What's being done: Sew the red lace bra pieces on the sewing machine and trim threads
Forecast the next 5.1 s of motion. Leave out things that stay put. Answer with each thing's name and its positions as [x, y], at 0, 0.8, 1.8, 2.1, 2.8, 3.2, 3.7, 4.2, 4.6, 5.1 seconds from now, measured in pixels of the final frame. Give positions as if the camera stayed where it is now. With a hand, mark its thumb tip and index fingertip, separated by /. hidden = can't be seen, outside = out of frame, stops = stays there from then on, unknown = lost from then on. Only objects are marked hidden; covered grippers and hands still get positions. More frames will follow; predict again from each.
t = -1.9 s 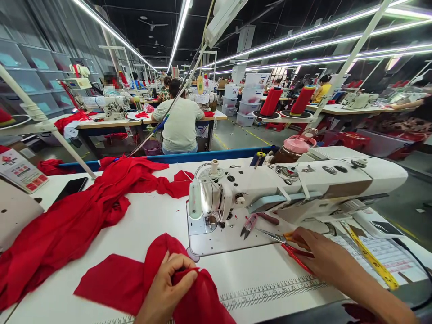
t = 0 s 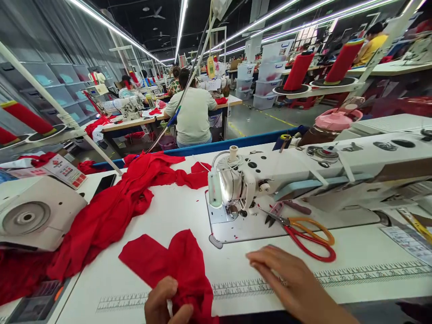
red lace bra piece: hidden [178, 270] [180, 274] [181, 273] [190, 260] [191, 256] [193, 257] stops
red and orange handled scissors: [304, 234] [304, 234] [304, 234] [304, 234] [309, 235] [323, 227] [332, 229] stops
pink thread snips: [273, 214] [273, 214] [273, 214] [273, 214] [273, 214] [273, 214] [274, 218] [239, 253] stops
right hand: [262, 259]/[251, 255] [217, 264]/[220, 274] [233, 273]/[231, 282] [232, 265]/[233, 273] [328, 244]/[310, 230] [333, 232]/[311, 219] [284, 222]/[271, 219] [234, 254]/[247, 267] [232, 250]/[247, 264] [230, 248]/[247, 262]

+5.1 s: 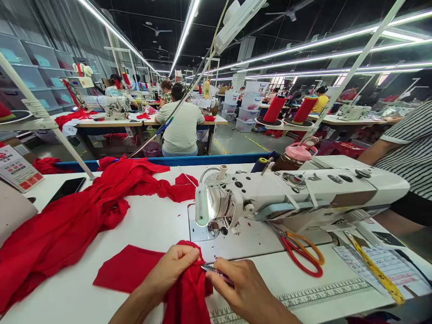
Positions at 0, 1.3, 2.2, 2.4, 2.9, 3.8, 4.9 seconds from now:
red lace bra piece: [169, 286] [166, 277] [164, 275] [162, 275] [163, 279] [158, 280] [161, 279]
pink thread snips: [217, 273] [216, 259] [214, 264] [231, 245] [248, 247] [248, 247] [229, 272]
left hand: [202, 248]/[193, 269] [209, 272]/[203, 275] [210, 271]/[203, 276] [210, 265]/[201, 273] [208, 264]/[199, 270] [208, 286]/[203, 286] [210, 274]/[200, 276]
right hand: [210, 270]/[227, 286] [208, 262]/[214, 268] [211, 264]/[225, 283] [229, 248]/[234, 259] [208, 267]/[203, 258] [215, 276]/[213, 278] [225, 270]/[231, 280]

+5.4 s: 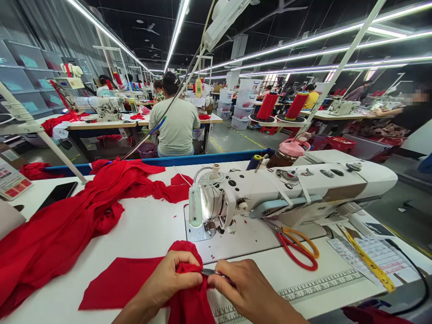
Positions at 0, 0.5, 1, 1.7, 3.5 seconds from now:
red lace bra piece: [155, 283] [156, 284] [156, 284] [156, 285] [102, 280]
pink thread snips: [213, 273] [210, 270] [210, 269] [230, 238] [246, 240]
right hand: [210, 275]/[224, 289] [210, 274]/[222, 286] [210, 274]/[224, 286] [227, 244]/[228, 241] [125, 258]/[135, 264]

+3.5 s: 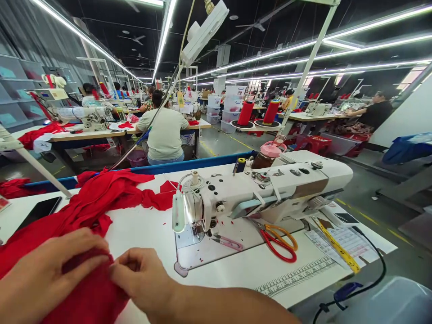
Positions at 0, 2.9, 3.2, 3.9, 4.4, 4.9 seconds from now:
red lace bra piece: [88, 293] [140, 269] [141, 270] [137, 277] [135, 279] [135, 280]
pink thread snips: [227, 242] [227, 242] [227, 242] [225, 238] [204, 254] [205, 255]

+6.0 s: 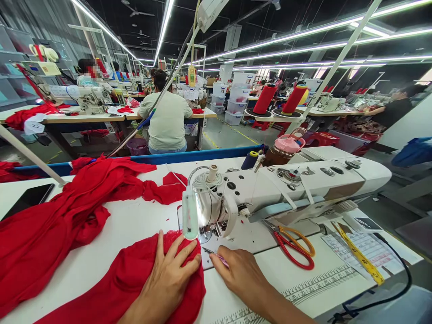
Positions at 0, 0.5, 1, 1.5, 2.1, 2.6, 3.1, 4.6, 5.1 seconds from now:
red lace bra piece: [134, 283] [136, 278] [138, 277] [138, 279] [138, 281] [138, 277] [145, 262] [140, 264] [141, 265]
pink thread snips: [217, 257] [244, 243] stops
left hand: [183, 263]/[199, 257] [178, 263]/[197, 250] [184, 262]/[198, 256] [185, 263]/[200, 255] [183, 262]/[200, 256] [186, 256]/[201, 248] [191, 248]/[206, 242] [190, 247]/[203, 241] [188, 248]/[202, 241]
right hand: [216, 252]/[221, 263] [206, 251]/[207, 254] [207, 245]/[203, 250] [206, 248]/[203, 251] [213, 247]/[206, 254] [218, 248]/[204, 243] [218, 248]/[206, 237] unknown

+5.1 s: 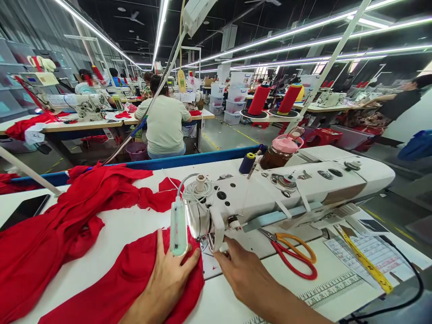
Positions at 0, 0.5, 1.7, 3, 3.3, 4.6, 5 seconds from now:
red lace bra piece: [134, 279] [133, 280] [136, 280] [137, 280] [137, 278] [138, 292] outside
pink thread snips: [240, 251] [240, 251] [240, 251] [240, 251] [240, 251] [241, 269] [254, 305]
left hand: [183, 258]/[198, 250] [185, 257]/[199, 249] [183, 258]/[198, 251] [184, 259]/[199, 247] [181, 259]/[198, 248] [115, 251]/[123, 246] unknown
right hand: [231, 261]/[216, 255] [223, 263]/[208, 247] [224, 266]/[208, 249] [217, 271]/[209, 254] [248, 277]/[228, 258] [248, 272]/[235, 261] outside

